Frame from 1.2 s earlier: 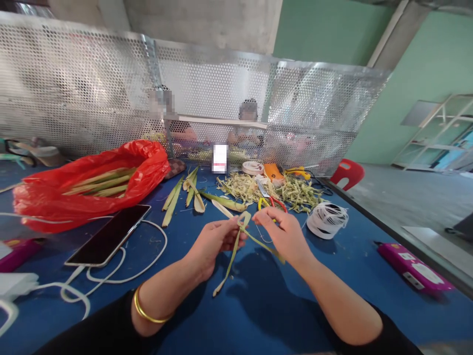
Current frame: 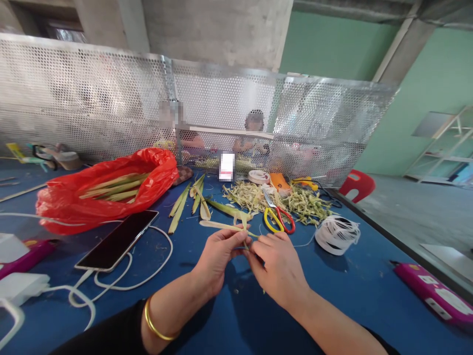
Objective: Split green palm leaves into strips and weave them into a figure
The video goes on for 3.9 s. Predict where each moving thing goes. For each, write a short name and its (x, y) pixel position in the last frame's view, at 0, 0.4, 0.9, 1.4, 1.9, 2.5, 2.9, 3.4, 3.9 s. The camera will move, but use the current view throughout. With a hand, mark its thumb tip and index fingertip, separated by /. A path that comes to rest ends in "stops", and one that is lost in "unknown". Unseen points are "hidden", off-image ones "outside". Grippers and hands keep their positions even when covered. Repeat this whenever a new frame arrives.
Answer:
split green palm leaf: (245, 233) (242, 233) (244, 237) (249, 236) (248, 239) (249, 240) (248, 240) (250, 234) (256, 229)
left hand: (249, 231)/(248, 231) (246, 230)/(246, 228) (253, 234)/(249, 238) (254, 235)/(254, 240) (254, 233)/(256, 242) (254, 235)/(256, 249) (254, 237)/(254, 249) (248, 229)/(255, 238) (227, 211)/(237, 222)
right hand: (250, 248)/(255, 261) (254, 243)/(251, 245) (257, 237)/(257, 249) (260, 229)/(255, 238) (258, 229)/(254, 235) (254, 245)/(251, 241) (254, 246)/(250, 242) (256, 236)/(255, 241) (266, 229)/(261, 235)

